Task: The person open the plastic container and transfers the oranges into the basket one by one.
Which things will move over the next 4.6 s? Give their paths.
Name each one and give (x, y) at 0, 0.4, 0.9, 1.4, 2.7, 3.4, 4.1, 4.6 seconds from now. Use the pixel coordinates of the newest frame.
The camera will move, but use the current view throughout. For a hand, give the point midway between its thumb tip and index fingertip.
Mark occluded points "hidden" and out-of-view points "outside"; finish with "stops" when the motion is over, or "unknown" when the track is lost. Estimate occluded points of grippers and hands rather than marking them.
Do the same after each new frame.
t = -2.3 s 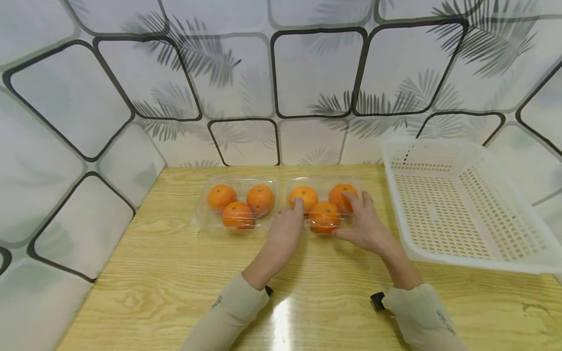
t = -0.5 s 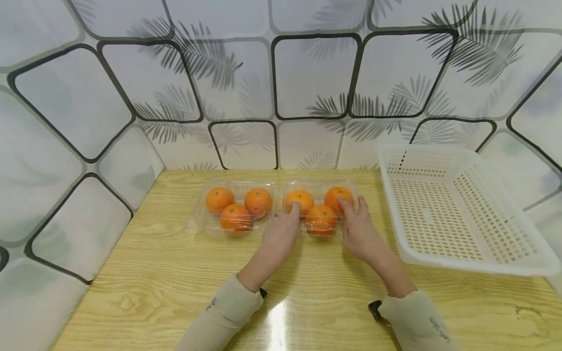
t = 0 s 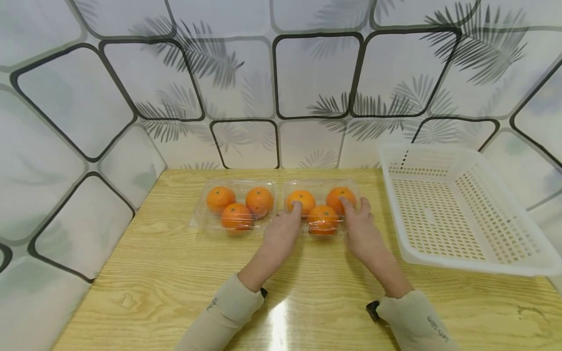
left hand: (293, 214) (293, 213) (291, 213) (286, 205) (283, 205) (290, 221) (286, 221) (284, 220)
right hand: (346, 214) (346, 214) (347, 211) (352, 206) (363, 187) (364, 179) (359, 176) (354, 186)

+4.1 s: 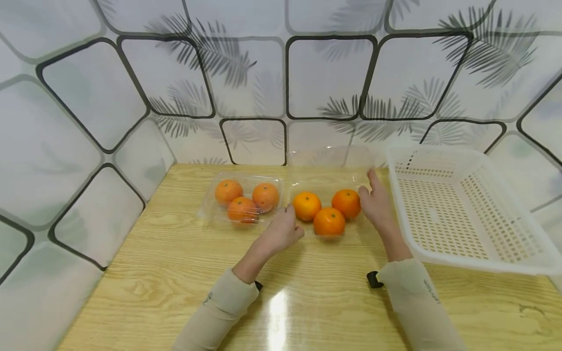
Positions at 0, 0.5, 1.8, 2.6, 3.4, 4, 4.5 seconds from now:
right hand: (367, 176) (362, 185) (360, 188) (350, 192) (344, 208) stops

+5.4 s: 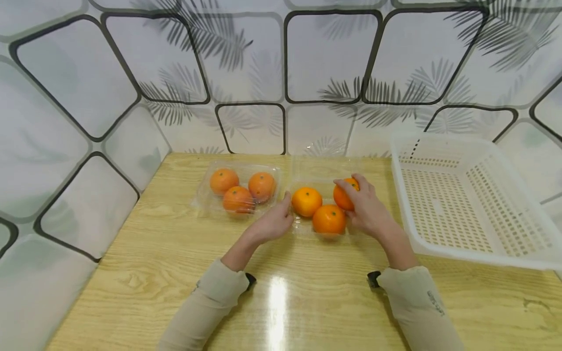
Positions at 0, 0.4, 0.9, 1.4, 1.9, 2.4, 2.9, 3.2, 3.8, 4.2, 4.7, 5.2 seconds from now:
orange: (348, 194) (348, 192) (348, 192) (347, 195) (349, 190) (358, 176) (380, 154) (400, 144) (417, 148) (429, 151) (427, 169) (421, 178)
right hand: (341, 196) (341, 195) (341, 194) (340, 195) (343, 192) (350, 178) (371, 155) (390, 144) (408, 144) (419, 148) (418, 165) (412, 176)

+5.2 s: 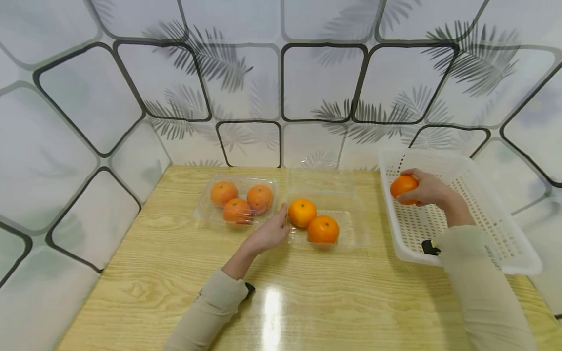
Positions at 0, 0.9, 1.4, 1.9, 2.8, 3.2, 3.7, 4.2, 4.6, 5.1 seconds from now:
orange: (406, 189) (407, 204) (408, 205) (409, 210) stops
right hand: (398, 187) (395, 203) (393, 204) (395, 200) (400, 190) (399, 183) (395, 174) (385, 166) (368, 168) (349, 185)

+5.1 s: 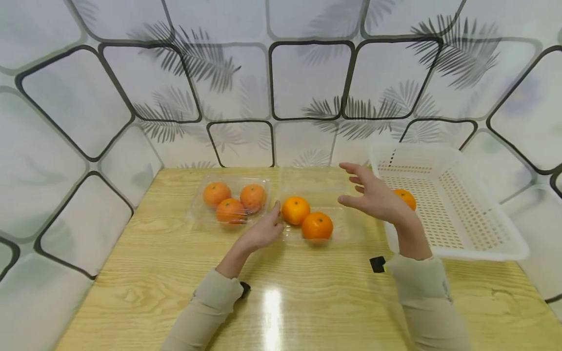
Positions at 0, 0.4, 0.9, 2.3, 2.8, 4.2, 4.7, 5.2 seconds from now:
orange: (317, 227) (317, 227) (317, 227) (321, 224) (321, 224) (325, 207) (325, 200) (326, 194)
right hand: (340, 181) (331, 194) (320, 205) (316, 222) (312, 222) (316, 205) (316, 198) (317, 192)

